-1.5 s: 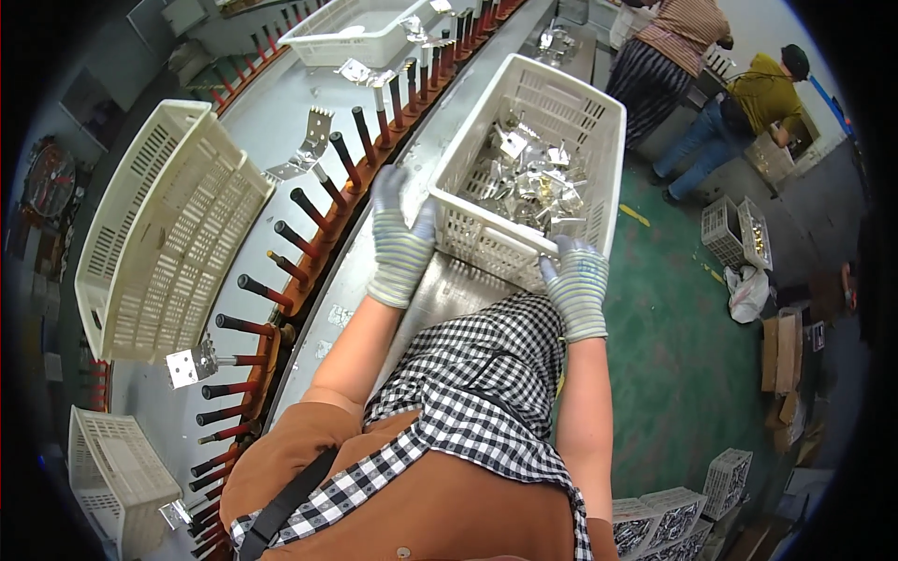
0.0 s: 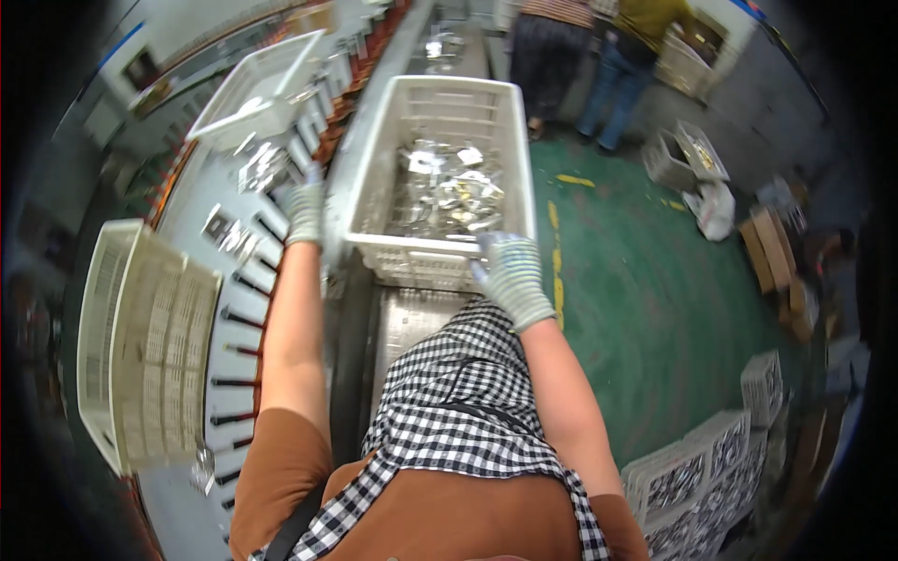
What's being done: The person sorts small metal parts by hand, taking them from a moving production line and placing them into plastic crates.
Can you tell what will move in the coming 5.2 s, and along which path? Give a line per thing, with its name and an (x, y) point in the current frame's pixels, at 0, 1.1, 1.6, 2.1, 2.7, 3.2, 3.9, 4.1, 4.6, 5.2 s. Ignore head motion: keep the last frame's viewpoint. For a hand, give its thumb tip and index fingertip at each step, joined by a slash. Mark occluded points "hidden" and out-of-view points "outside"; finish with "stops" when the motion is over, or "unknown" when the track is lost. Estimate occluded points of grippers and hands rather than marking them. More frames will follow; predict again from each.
shiny bent metal bracket: (265, 165) (421, 156) hidden hidden hidden hidden hidden hidden hidden hidden
shiny bent metal bracket: hidden (298, 103) (298, 103) (244, 205) (395, 149) hidden hidden hidden hidden hidden
shiny bent metal bracket: hidden hidden hidden hidden hidden (285, 107) (275, 126) (303, 101) hidden hidden
shiny bent metal bracket: hidden hidden hidden hidden hidden hidden hidden hidden (296, 96) (266, 140)
left hand: (314, 160)/(281, 148) (417, 193)/(410, 180) (366, 185)/(326, 165) (257, 193)/(254, 194) (404, 170)/(387, 144) (378, 155)/(340, 139) (286, 145)/(274, 140) (344, 113)/(333, 105) (375, 148)/(345, 131) (289, 138)/(278, 136)

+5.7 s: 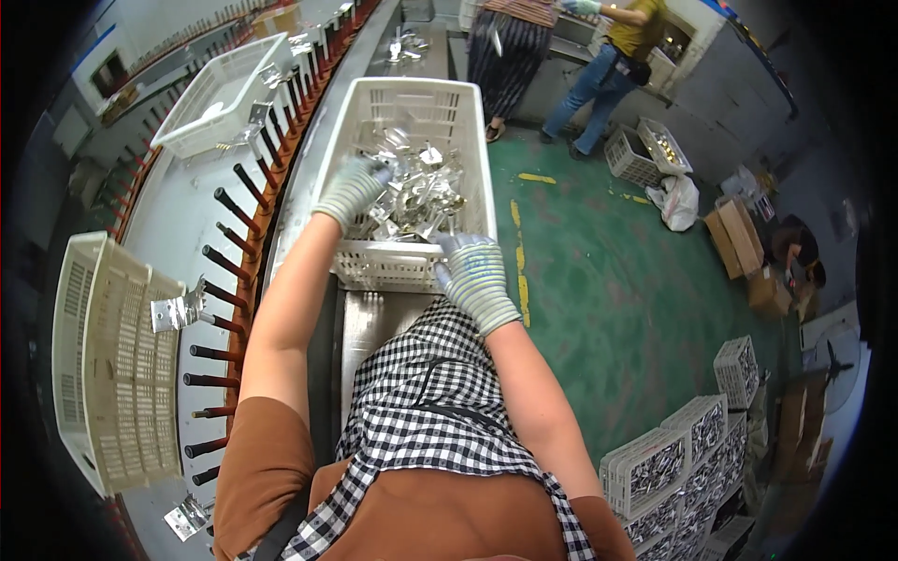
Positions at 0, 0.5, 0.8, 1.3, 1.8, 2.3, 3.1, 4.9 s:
shiny bent metal bracket: hidden (231, 126) (231, 126) (231, 126) (185, 228) (343, 176) hidden hidden
left hand: (388, 173)/(379, 164) (303, 201)/(276, 180) (263, 217)/(223, 213) (278, 283)/(241, 272) (228, 225)/(205, 221) (381, 214)/(371, 196) (249, 227)/(223, 220) (331, 240)/(312, 221)

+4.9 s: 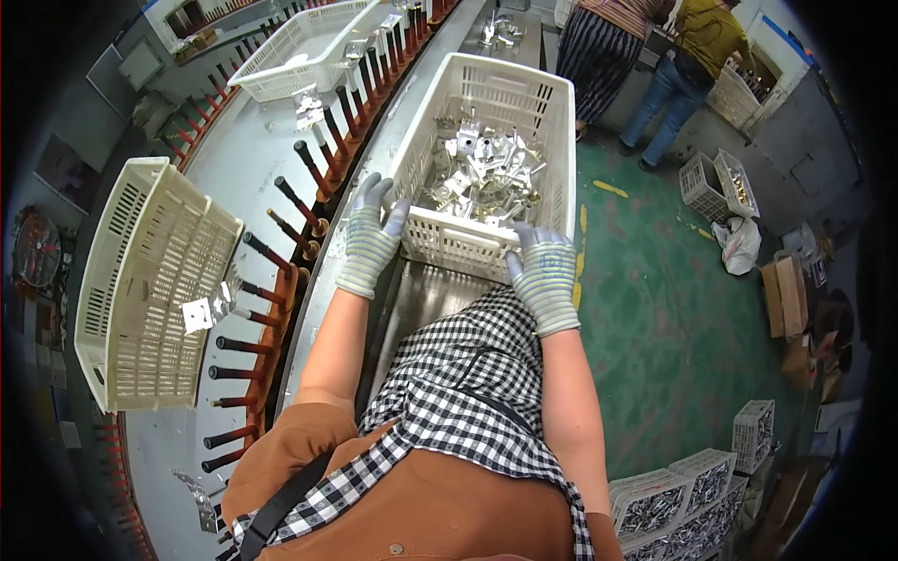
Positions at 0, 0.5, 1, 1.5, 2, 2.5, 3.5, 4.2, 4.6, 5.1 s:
shiny bent metal bracket: hidden (325, 87) (325, 87) (259, 188) (343, 157) hidden hidden hidden hidden hidden
shiny bent metal bracket: hidden hidden hidden (343, 59) (343, 59) (343, 59) (428, 147) hidden hidden hidden
shiny bent metal bracket: hidden hidden hidden hidden hidden hidden (315, 100) (315, 100) (315, 100) (235, 241)
left hand: (405, 205)/(388, 182) (364, 206)/(337, 184) (337, 201)/(309, 182) (289, 195)/(274, 190) (409, 185)/(392, 172) (357, 203)/(329, 179) (445, 205)/(430, 173) (357, 213)/(323, 189) (327, 257)/(283, 242) (279, 243)/(266, 224)

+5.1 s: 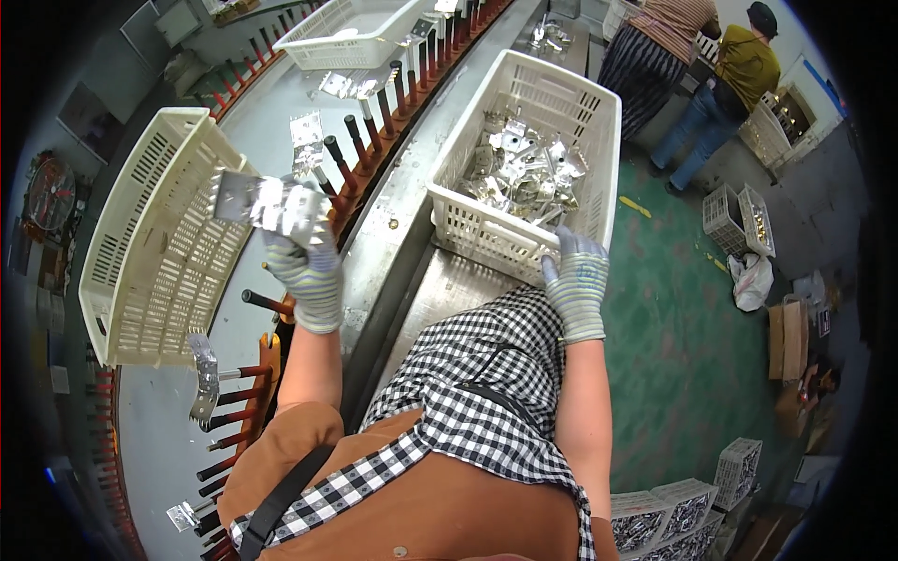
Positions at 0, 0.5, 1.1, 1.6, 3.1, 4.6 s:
shiny bent metal bracket: (269, 206) (330, 185) (240, 214) (441, 68) hidden hidden
shiny bent metal bracket: (351, 86) (351, 86) (251, 231) (483, 63) hidden hidden
left hand: (318, 214)/(305, 192) (375, 203)/(362, 184) (289, 211)/(268, 195) (489, 119)/(469, 97) (376, 188)/(354, 170) (456, 195)/(451, 169)

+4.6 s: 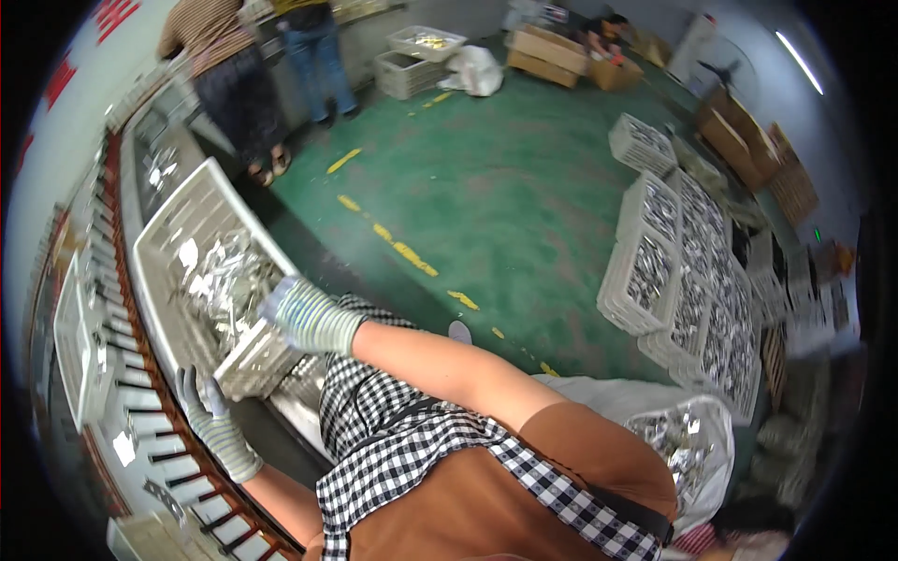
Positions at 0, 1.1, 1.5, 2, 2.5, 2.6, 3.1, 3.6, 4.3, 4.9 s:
shiny bent metal bracket: hidden (165, 517) (162, 430) (161, 455) (96, 427) (98, 348) hidden hidden hidden hidden
shiny bent metal bracket: hidden (105, 364) (105, 364) (146, 442) (86, 411) (92, 333) hidden hidden hidden hidden
shiny bent metal bracket: hidden hidden hidden hidden hidden hidden (124, 400) (151, 449) (153, 437) (162, 447)
left hand: (208, 376)/(193, 363) (178, 480)/(160, 486) (192, 406)/(167, 415) (171, 421)/(166, 431) (126, 391)/(103, 395) (152, 344)/(123, 335) (199, 389)/(174, 393) (178, 429)/(168, 438) (189, 414)/(163, 420) (190, 408)/(164, 420)
right hand: (285, 327)/(276, 311) (304, 312)/(279, 289) stops

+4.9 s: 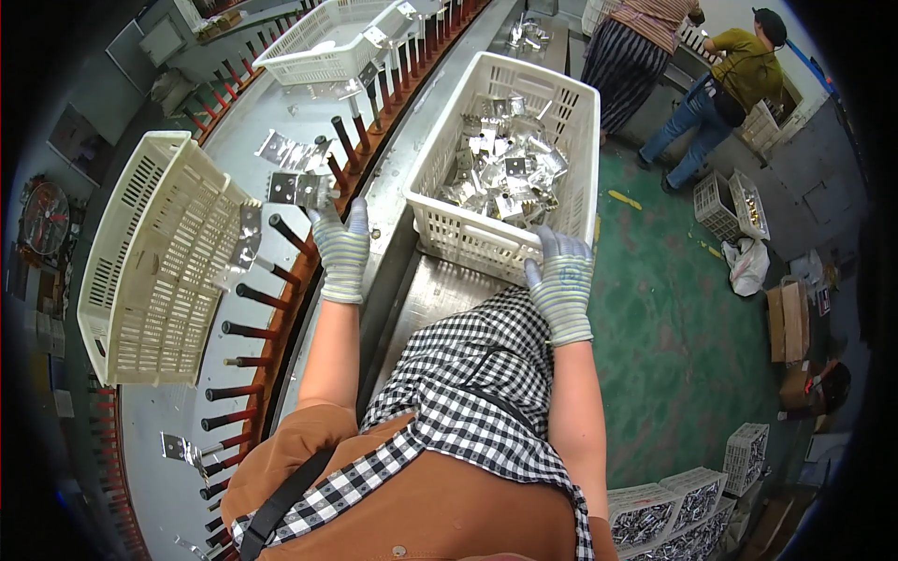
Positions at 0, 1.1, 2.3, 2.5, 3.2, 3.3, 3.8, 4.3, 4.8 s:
shiny bent metal bracket: (297, 189) (448, 143) hidden hidden hidden hidden hidden hidden hidden
shiny bent metal bracket: (290, 151) (456, 115) hidden hidden hidden hidden hidden hidden hidden
shiny bent metal bracket: hidden hidden (253, 238) (329, 236) (271, 220) (266, 225) (334, 118) hidden hidden
shiny bent metal bracket: hidden hidden (338, 87) (338, 87) (338, 87) (264, 185) (370, 85) hidden hidden
shiny bent metal bracket: hidden hidden hidden hidden (374, 47) (374, 47) (374, 47) (374, 47) (260, 171)
left hand: (360, 196)/(322, 173) (483, 201)/(475, 173) (315, 222)/(245, 206) (385, 231)/(342, 194) (336, 195)/(295, 181) (326, 199)/(283, 187) (439, 144)/(420, 112) (387, 203)/(353, 174) (306, 181)/(278, 166)

